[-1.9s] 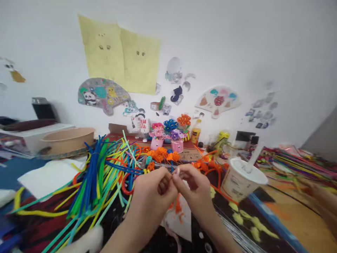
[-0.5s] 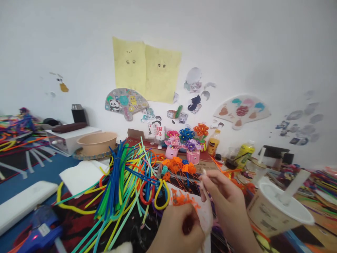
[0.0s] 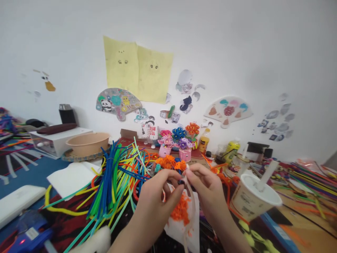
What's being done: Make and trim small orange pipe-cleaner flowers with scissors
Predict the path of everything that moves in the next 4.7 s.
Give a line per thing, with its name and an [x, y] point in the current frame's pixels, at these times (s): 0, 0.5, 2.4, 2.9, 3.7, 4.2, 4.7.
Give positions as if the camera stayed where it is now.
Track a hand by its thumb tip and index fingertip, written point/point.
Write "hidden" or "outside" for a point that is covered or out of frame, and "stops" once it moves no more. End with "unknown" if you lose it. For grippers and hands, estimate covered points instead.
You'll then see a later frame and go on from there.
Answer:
pale pink pipe cleaner: [193, 205] [186, 209] [201, 208] [209, 221] [212, 224] [213, 230] [215, 232]
left hand: [182, 187]/[183, 184] [182, 187]/[184, 195] [199, 235]/[197, 220] [184, 179]/[186, 183] [183, 181]/[187, 187] [181, 185]/[183, 197] [185, 186]/[186, 201]
right hand: [186, 170]/[185, 179] [184, 173]/[185, 181] [191, 177]/[188, 176] [188, 178]/[185, 183] [188, 181]/[187, 191] [184, 183]/[188, 194] [185, 186]/[190, 196]

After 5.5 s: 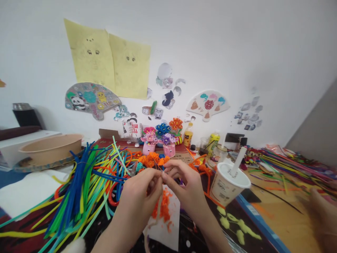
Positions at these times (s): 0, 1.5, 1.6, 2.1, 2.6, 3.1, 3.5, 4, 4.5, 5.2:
pale pink pipe cleaner: [160, 207] [189, 212] [189, 216] [189, 214] [175, 214] [179, 233] [168, 217] [174, 213] [172, 209] [174, 195]
left hand: [158, 179]/[162, 186] [170, 182]/[165, 186] [171, 183]/[166, 188] [169, 183]/[167, 186] [167, 182]/[165, 187] [164, 182]/[165, 189] [160, 184]/[159, 198] [162, 180]/[162, 192] [168, 181]/[168, 190] [158, 181]/[160, 191]
right hand: [163, 175]/[164, 172] [167, 171]/[168, 180] [167, 171]/[169, 181] [168, 170]/[170, 181] [166, 173]/[167, 182] [165, 175]/[166, 183] [161, 176]/[161, 182] [161, 170]/[161, 180] [165, 172]/[168, 179] [190, 166]/[192, 177]

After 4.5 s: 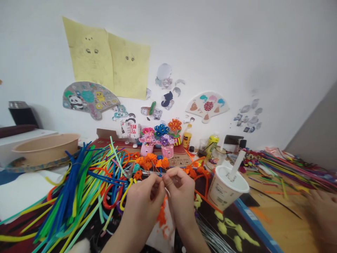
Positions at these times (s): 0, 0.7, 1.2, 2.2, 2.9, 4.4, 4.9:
pale pink pipe cleaner: [167, 214] [169, 200] [173, 207] [158, 229] [173, 232] [197, 222] [153, 191]
left hand: [164, 184]/[164, 194] [154, 185]/[155, 195] [164, 183]/[167, 188] [162, 191]/[161, 201] [153, 182]/[157, 186] unknown
right hand: [162, 174]/[165, 182] [187, 169]/[189, 181] [168, 174]/[171, 185] [167, 183]/[166, 194] [156, 182]/[154, 193] [175, 183]/[174, 194] [152, 187]/[152, 199]

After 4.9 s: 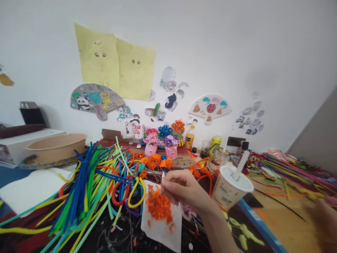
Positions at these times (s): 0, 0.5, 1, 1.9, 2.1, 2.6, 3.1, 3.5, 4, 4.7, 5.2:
pale pink pipe cleaner: [163, 187] [151, 188] [157, 184] [188, 222] [185, 220] [182, 207] [181, 206] [185, 213] [186, 215] [189, 216] [180, 214]
right hand: [162, 184]/[162, 195] [150, 193]/[148, 204] [155, 190]/[156, 201] [165, 187]/[169, 201] [168, 180]/[166, 192] [170, 178]/[166, 188] [170, 178]/[167, 188] [168, 179]/[166, 189] [168, 181]/[166, 191] [171, 178]/[169, 187] [168, 180]/[165, 192]

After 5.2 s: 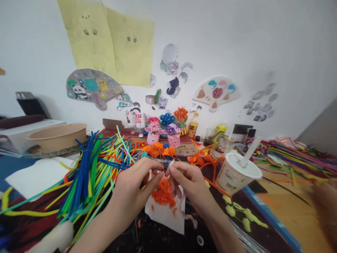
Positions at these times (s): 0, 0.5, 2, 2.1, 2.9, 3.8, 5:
pale pink pipe cleaner: [183, 202] [188, 209] [184, 187] [186, 182] [173, 168] [176, 172] [175, 169]
left hand: [160, 174]/[162, 173] [161, 179]/[163, 180] [155, 208]/[139, 220] [162, 200]/[149, 212] [163, 181]/[155, 197] [165, 189]/[154, 204] [159, 186]/[159, 198]
right hand: [169, 168]/[166, 180] [164, 178]/[171, 192] [185, 160]/[179, 167] [187, 155]/[182, 158] [185, 157]/[175, 159] [188, 154]/[185, 153] [181, 156]/[175, 166]

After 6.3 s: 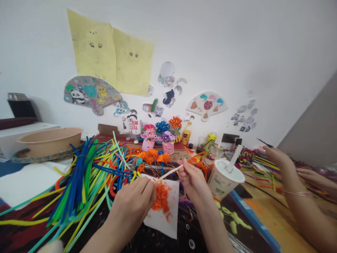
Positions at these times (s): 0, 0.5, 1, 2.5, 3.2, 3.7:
pale pink pipe cleaner: [170, 172] [165, 169] [169, 168] [171, 167] [170, 191] [159, 190]
left hand: [152, 185]/[149, 199] [155, 186]/[150, 202] [162, 191]/[161, 196] [154, 184]/[155, 190] [152, 184]/[156, 192] [152, 189]/[156, 202]
right hand: [182, 161]/[178, 163] [163, 177]/[155, 178] [165, 175]/[159, 180] [159, 177]/[157, 184] [161, 185]/[157, 189] [166, 196]/[155, 193]

